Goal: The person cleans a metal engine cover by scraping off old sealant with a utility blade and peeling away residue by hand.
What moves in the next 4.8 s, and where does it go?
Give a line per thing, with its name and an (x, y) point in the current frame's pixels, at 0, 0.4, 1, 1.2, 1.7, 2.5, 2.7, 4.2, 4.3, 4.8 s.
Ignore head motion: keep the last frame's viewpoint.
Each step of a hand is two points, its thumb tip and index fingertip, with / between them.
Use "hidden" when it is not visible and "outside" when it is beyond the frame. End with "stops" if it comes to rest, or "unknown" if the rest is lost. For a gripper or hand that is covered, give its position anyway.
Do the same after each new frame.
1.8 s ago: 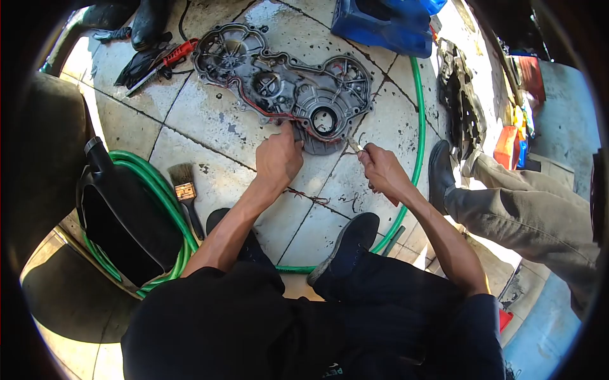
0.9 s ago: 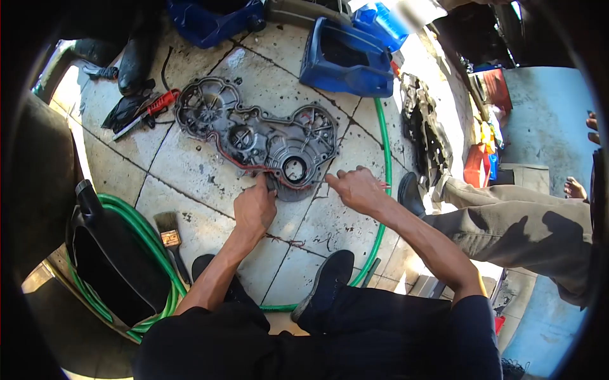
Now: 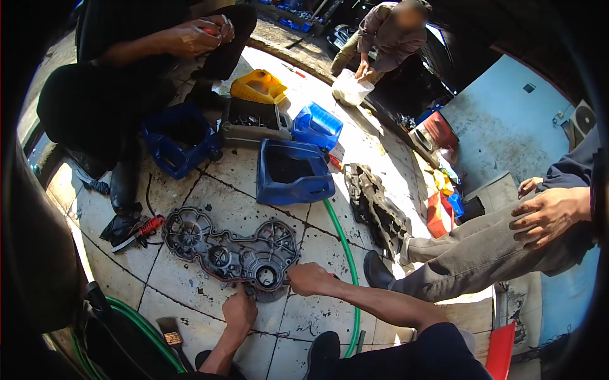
red-handled utility knife: (312, 276) (312, 297) (314, 276) (312, 281) (313, 285) (310, 303) stops
right hand: (298, 284)/(300, 280) (293, 288)/(297, 292) (295, 287)/(300, 284) (293, 291)/(297, 288) (281, 286)/(295, 286) (284, 282)/(295, 298) (284, 280)/(296, 296) (282, 285)/(297, 295) (282, 284)/(298, 294) (285, 274)/(298, 290)

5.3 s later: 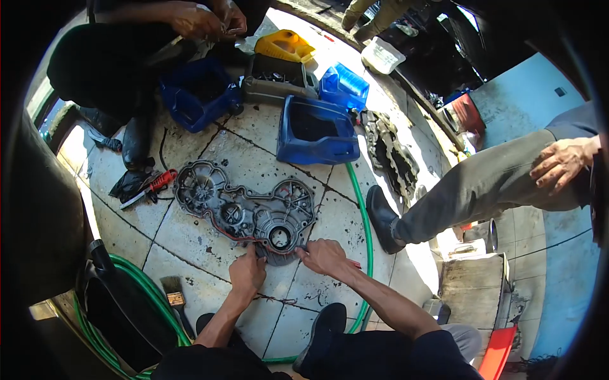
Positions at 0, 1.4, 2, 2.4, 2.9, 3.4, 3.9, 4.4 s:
red-handled utility knife: (329, 257) (321, 272) (349, 226) (373, 213) (384, 201) (371, 206) (357, 196) (352, 200)
green garden hose: (369, 268) (369, 268) (369, 268) (370, 257) (373, 244) (369, 238) (348, 227) (346, 233)
left hand: (265, 259)/(254, 249) (264, 260)/(253, 249) (265, 260)/(254, 252) (264, 260)/(254, 249) (262, 254)/(255, 254) (260, 258)/(255, 259) (258, 258)/(253, 259) (254, 259)/(250, 262)
right hand: (298, 251)/(315, 255) (299, 243)/(310, 260) (329, 227)/(339, 220) (360, 205)/(369, 204) (369, 195)/(380, 189) (358, 200)/(366, 196) (343, 187)/(349, 189) (339, 186)/(347, 189)

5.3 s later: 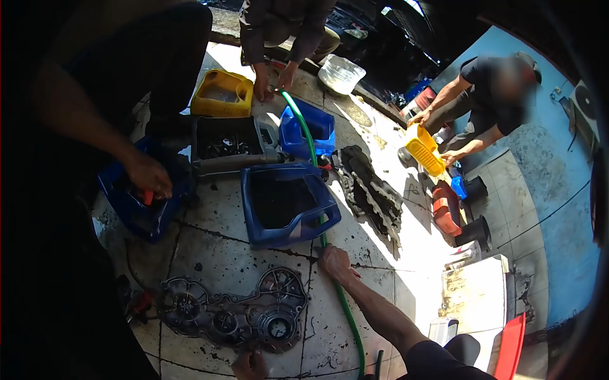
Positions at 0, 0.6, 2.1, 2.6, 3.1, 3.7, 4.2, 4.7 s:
grey metal engine cover: (234, 313) (234, 313) (251, 310) (254, 314) (252, 314) (254, 317) stops
red-handled utility knife: (338, 265) (339, 268) (333, 324) (328, 327) (338, 329) (326, 348) (331, 307) (318, 320)
green garden hose: (344, 304) (355, 340) (353, 307) stops
left hand: (257, 351)/(255, 348) (249, 352)/(244, 348) (252, 314)/(233, 314) (232, 323)/(225, 314) (216, 310)/(215, 309) (246, 290)/(241, 279) (252, 312)/(241, 302) (254, 309)/(246, 304)
right hand: (323, 254)/(328, 252) (319, 253)/(325, 252) (318, 324)/(323, 316) (314, 323)/(316, 313) (327, 307)/(321, 309) (321, 327)/(317, 333) (320, 303)/(319, 297) (310, 315)/(314, 313)

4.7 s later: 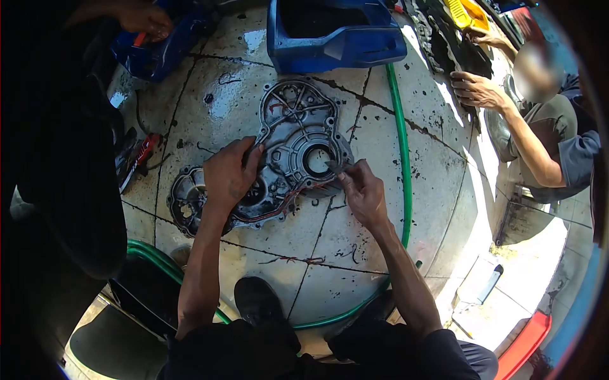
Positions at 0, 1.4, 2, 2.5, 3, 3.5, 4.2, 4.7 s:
red-handled utility knife: (352, 185) (393, 178) (378, 183) (386, 191) (364, 192) (349, 196) (341, 194) (337, 200)
left hand: (260, 147)/(252, 141) (259, 148)/(252, 143) (323, 175)/(319, 161) (337, 174)/(333, 167) (326, 265)/(339, 249) (281, 202)/(300, 195) (276, 200)/(298, 195) (289, 200)/(311, 200)
right hand: (342, 175)/(349, 174) (374, 172)/(388, 162) (368, 175)/(366, 170) (379, 181)/(380, 173) (351, 181)/(354, 173) (339, 187)/(343, 183) (337, 189)/(340, 182) (336, 190)/(338, 185)

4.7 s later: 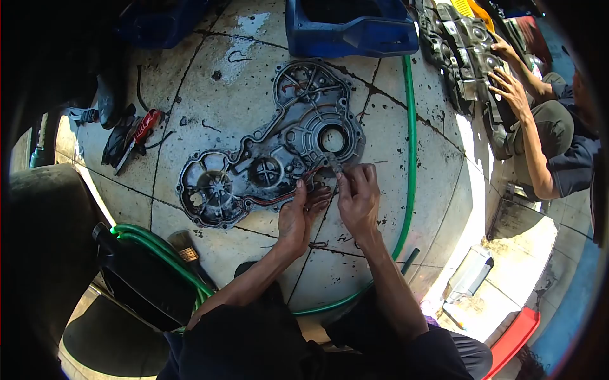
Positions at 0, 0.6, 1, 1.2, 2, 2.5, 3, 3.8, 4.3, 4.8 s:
red-handled utility knife: (346, 183) (344, 185) (338, 189) (361, 174) (333, 193) (337, 193) (348, 189) (343, 196) (345, 195) (373, 197)
left hand: (297, 181)/(318, 183) (290, 181)/(316, 179) (291, 183)/(315, 178) (295, 183)/(316, 178) (274, 184)/(306, 174) (278, 184)/(308, 175) (283, 185)/(308, 175) (287, 186)/(312, 178) stops
right hand: (346, 174)/(348, 168) (341, 173)/(343, 168) (342, 177)/(342, 171) (357, 166)/(360, 161) (331, 183)/(331, 175) (328, 188)/(329, 182) (340, 177)/(346, 174) (337, 159)/(337, 166) (335, 161)/(335, 174) (360, 200)/(373, 198)

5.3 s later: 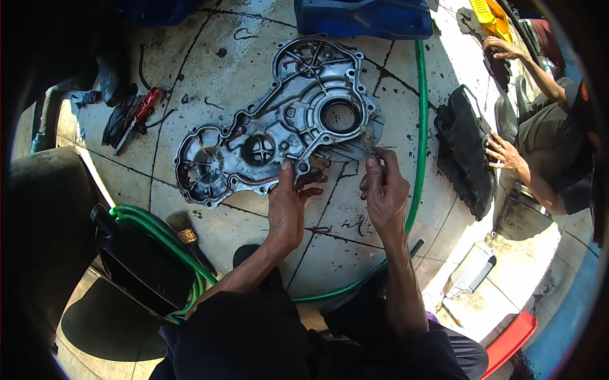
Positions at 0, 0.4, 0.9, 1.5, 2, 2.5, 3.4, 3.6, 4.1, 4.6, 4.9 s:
grey metal engine cover: (278, 127) (287, 131) (287, 132) (286, 133) (286, 133) (292, 134) stops
red-handled utility knife: (377, 169) (372, 161) (353, 162) (364, 158) (355, 168) (354, 187) (344, 167) (338, 161) (359, 177) (336, 192) (322, 203)
left hand: (283, 164)/(308, 165) (296, 163)/(319, 180) (299, 162)/(324, 187) (299, 166)/(328, 168) (295, 171)/(325, 178) (305, 187)/(304, 176) (293, 205)/(293, 197) (316, 232)/(324, 228) (260, 185)/(268, 169) (234, 150)/(221, 141) (231, 149)/(220, 144)
right hand: (369, 161)/(370, 162) (369, 153)/(373, 160) (348, 156)/(352, 158) (356, 146)/(360, 152) (340, 161)/(351, 165) (336, 177)/(346, 180) (325, 153)/(333, 167) (322, 150)/(333, 161) (358, 173)/(355, 173) (334, 190)/(337, 192) (320, 201)/(322, 206)

